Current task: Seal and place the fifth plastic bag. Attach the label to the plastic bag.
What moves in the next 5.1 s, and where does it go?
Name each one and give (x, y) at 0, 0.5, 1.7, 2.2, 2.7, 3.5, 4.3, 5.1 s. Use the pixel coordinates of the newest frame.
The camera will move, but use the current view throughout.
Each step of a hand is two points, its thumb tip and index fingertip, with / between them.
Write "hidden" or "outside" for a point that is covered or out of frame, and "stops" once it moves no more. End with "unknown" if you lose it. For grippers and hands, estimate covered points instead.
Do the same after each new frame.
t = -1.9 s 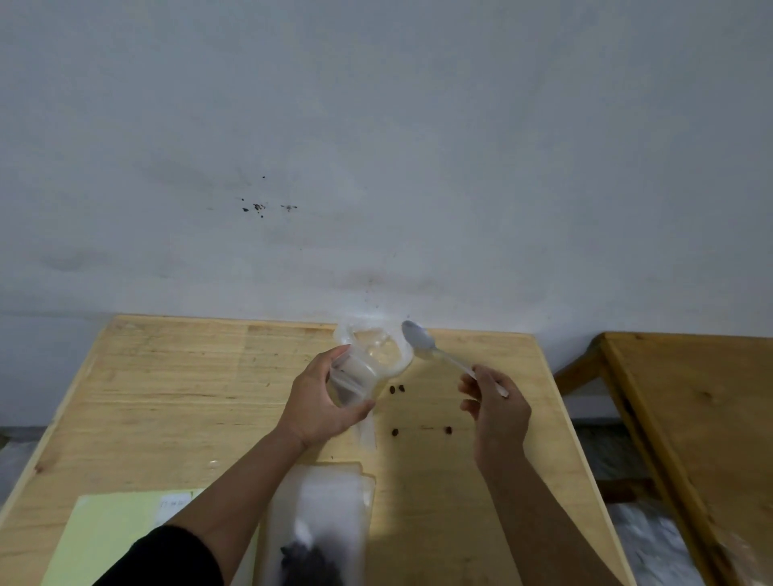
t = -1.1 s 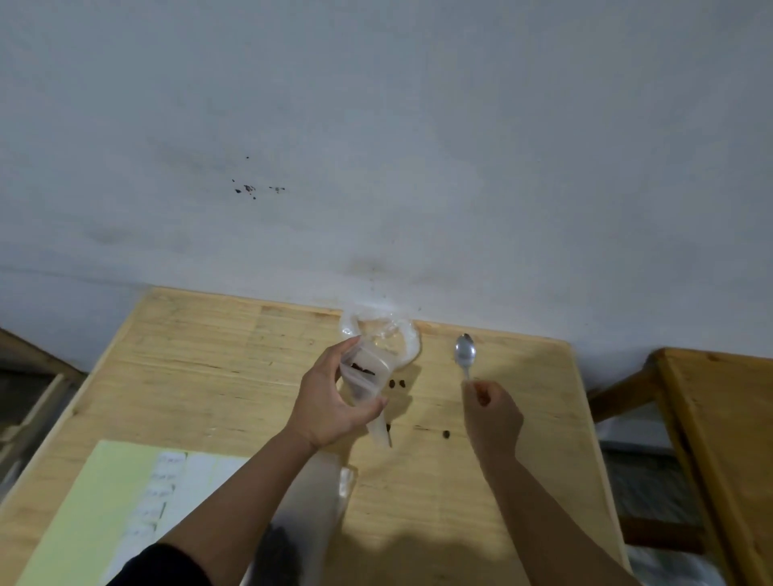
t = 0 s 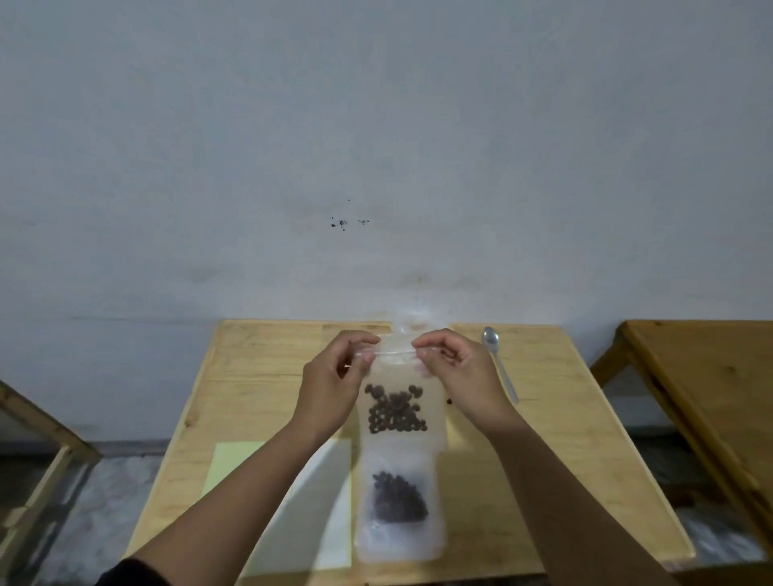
zip bag of coffee beans: (396, 399) (377, 415) (279, 425) (181, 500) (163, 486) (194, 467) (181, 456) (266, 375)
small white label: hidden hidden hidden hidden hidden (221, 429) (201, 413) (275, 355)
left hand: (371, 352)/(380, 341) (361, 366)/(369, 360) (272, 395)/(277, 383) (166, 467)/(169, 455) (160, 454)/(165, 442) (198, 438)/(204, 411) (184, 411)/(184, 402) (258, 360)/(258, 349)
right hand: (418, 349)/(411, 343) (391, 368)/(390, 362) (340, 395)/(337, 390) (293, 500)/(300, 486) (284, 504)/(286, 514) (230, 425)/(226, 430) (196, 427)/(194, 415) (283, 364)/(289, 353)

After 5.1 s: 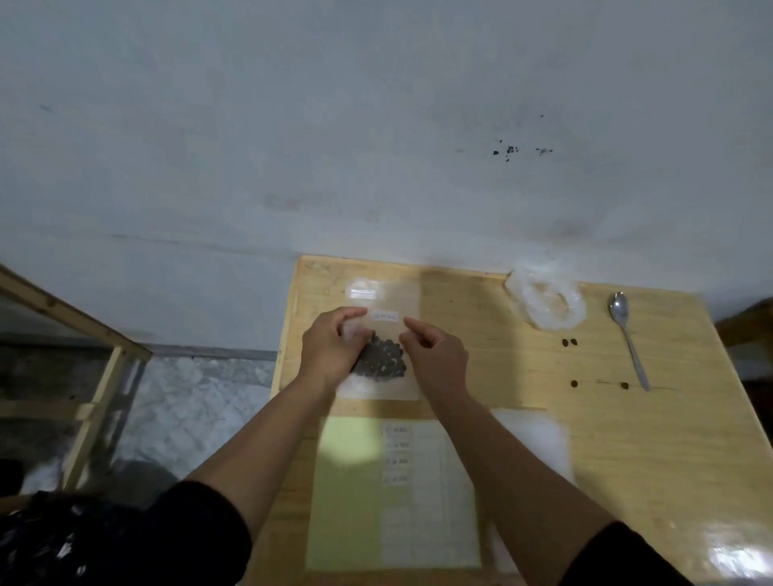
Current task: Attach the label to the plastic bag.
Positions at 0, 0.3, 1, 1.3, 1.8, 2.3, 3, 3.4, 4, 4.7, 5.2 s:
zip bag of coffee beans: (540, 447) (540, 447) (540, 447) (540, 447) (517, 463) (436, 447) (333, 460) (340, 466) (370, 471) (378, 454) (378, 385)
small white label: (395, 478) (395, 478) (395, 478) (395, 478) (395, 478) hidden hidden (398, 462) (373, 439) (380, 420) (380, 352)
left hand: (370, 325)/(367, 309) (367, 330)/(360, 308) (405, 378)/(407, 367) (475, 457)/(479, 415) (515, 491)/(507, 453) (446, 453)/(443, 428) (330, 460)/(327, 436) (337, 467)/(335, 439) (367, 477)/(362, 429) (377, 451)/(377, 408) (378, 377)/(370, 339)
right hand: (403, 334)/(405, 318) (411, 328)/(403, 326) (449, 412)/(470, 379) (530, 469)/(557, 437) (556, 501)/(570, 475) (474, 460)/(468, 438) (411, 477)/(410, 471) (406, 456)/(403, 453) (393, 437)/(389, 436) (391, 428)/(389, 409) (389, 375)/(389, 361)

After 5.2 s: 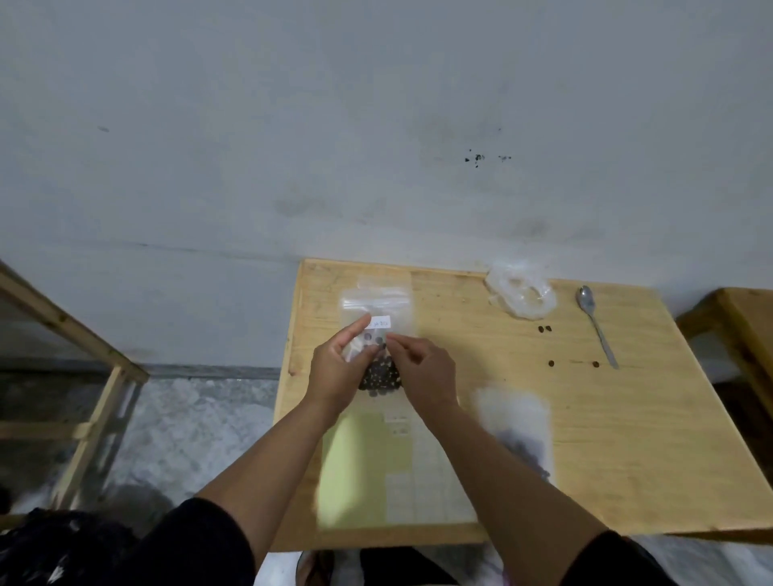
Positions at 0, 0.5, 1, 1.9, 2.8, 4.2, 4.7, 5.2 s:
zip bag of coffee beans: (378, 354) (386, 306) stops
zip bag of coffee beans: (521, 437) (521, 437) (521, 437) (490, 433) (361, 420) (365, 408) (360, 390) (378, 374)
small white label: (379, 321) (387, 285) (385, 297) stops
small white label: (398, 424) (398, 424) (398, 424) (398, 424) hidden (368, 379) (360, 361) (383, 342)
left hand: (379, 344)/(370, 313) (383, 312)/(366, 288) (377, 331)/(366, 302) (504, 450)/(493, 406) (363, 413)/(362, 383) (362, 395)/(369, 369) (352, 371)/(357, 353) (375, 353)/(381, 333)
right hand: (388, 342)/(387, 332) (400, 309)/(400, 300) (405, 332)/(411, 327) (527, 457)/(545, 430) (415, 420)/(421, 401) (383, 374)/(379, 370) (373, 377)/(367, 358) (402, 346)/(396, 334)

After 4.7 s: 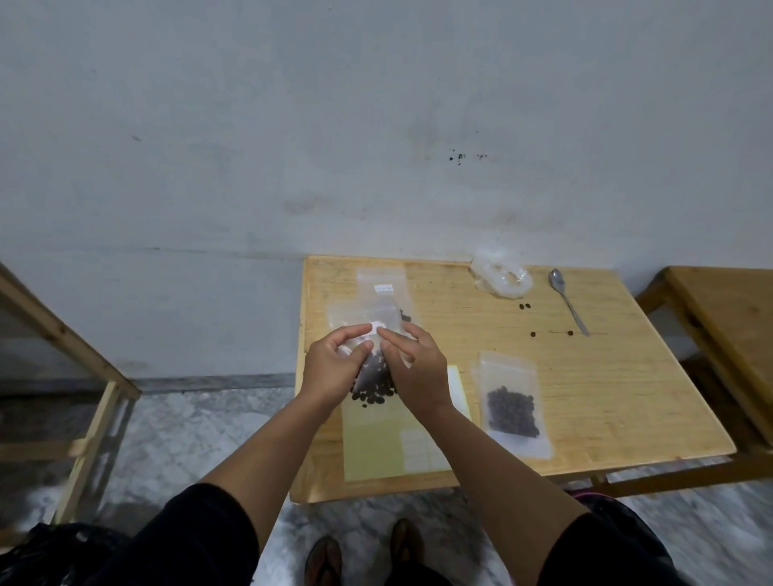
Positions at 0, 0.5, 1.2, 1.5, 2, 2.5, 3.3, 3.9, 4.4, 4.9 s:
zip bag of coffee beans: (372, 365) (389, 346) (389, 301) stops
zip bag of coffee beans: (512, 405) (512, 405) (512, 405) (512, 405) (512, 405) (488, 410) (421, 383) (359, 401) (355, 408) (363, 397)
small white label: (376, 330) (392, 316) (387, 283) stops
small white label: (405, 382) (405, 382) (405, 382) (405, 382) (405, 382) (405, 382) (405, 382) (405, 382) (402, 384) (391, 352)
left hand: (369, 339)/(373, 323) (386, 325)/(390, 307) (380, 295)/(366, 282) (376, 295)/(364, 287) (424, 318)/(420, 299) (497, 398)/(488, 372) (431, 358)/(427, 338) (352, 377)/(349, 357) (348, 384)/(346, 362) (360, 374)/(357, 347)
right hand: (388, 342)/(381, 328) (409, 319)/(401, 310) (400, 293)/(398, 284) (401, 295)/(400, 291) (446, 332)/(459, 312) (524, 409)/(537, 396) (456, 375)/(454, 361) (415, 382)/(416, 376) (413, 383)/(412, 374) (405, 352)/(406, 345)

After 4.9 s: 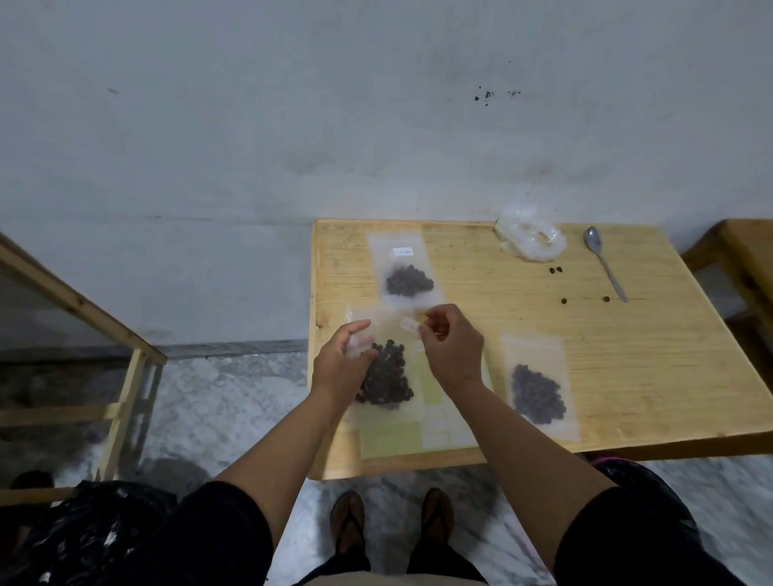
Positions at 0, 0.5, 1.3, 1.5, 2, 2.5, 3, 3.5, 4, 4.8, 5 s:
zip bag of coffee beans: (382, 366) (398, 348) (415, 330) (417, 321) (406, 270) (405, 274) (407, 267) stops
zip bag of coffee beans: (537, 387) (537, 387) (537, 387) (537, 387) (537, 387) (537, 387) (537, 387) (545, 381) (550, 381) (384, 379) (380, 382)
small white label: (409, 324) (404, 314) (415, 292) (418, 282) (405, 238) (403, 249) stops
left hand: (376, 347)/(373, 319) (396, 332)/(400, 305) (415, 310)/(415, 284) (415, 302)/(416, 278) (396, 250)/(388, 233) (395, 260)/(381, 247) (428, 267)/(423, 247) (519, 371)/(510, 345) (525, 365)/(514, 346) (374, 349)/(367, 324) (370, 352)/(366, 328)
right hand: (425, 323)/(426, 315) (423, 310)/(416, 304) (427, 298)/(418, 285) (436, 284)/(427, 272) (422, 252)/(419, 242) (422, 258)/(419, 253) (453, 307)/(465, 280) (562, 373)/(573, 354) (563, 373)/(563, 352) (443, 351)/(440, 332) (435, 343)/(431, 339)

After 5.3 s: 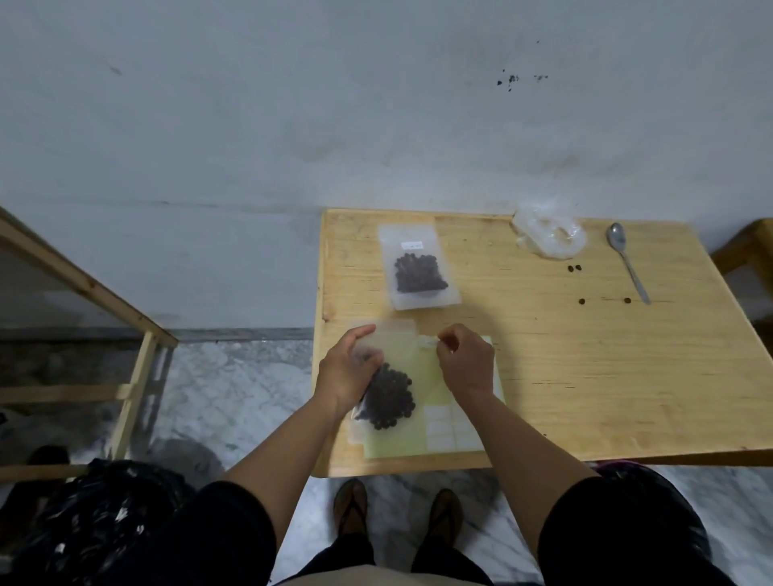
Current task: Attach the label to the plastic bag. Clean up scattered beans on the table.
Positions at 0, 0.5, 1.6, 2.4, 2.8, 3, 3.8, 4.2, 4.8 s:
zip bag of coffee beans: (385, 384) (408, 381) (422, 380) (418, 279) (417, 262) (417, 264) (408, 264) stops
small white label: (429, 343) (421, 331) (428, 324) (411, 242) (412, 232) stops
left hand: (379, 356)/(375, 326) (406, 346)/(400, 317) (417, 347)/(425, 315) (423, 272)/(394, 235) (418, 263)/(391, 235) (417, 262)/(395, 237) (465, 272)/(459, 249) (530, 304)/(522, 287) (565, 303)/(554, 288)
right hand: (444, 344)/(438, 341) (439, 331)/(435, 327) (446, 334)/(436, 314) (445, 282)/(453, 259) (440, 262)/(444, 246) (439, 264)/(440, 255) (505, 291)/(515, 271) (579, 303)/(578, 289) (595, 322)/(594, 314)

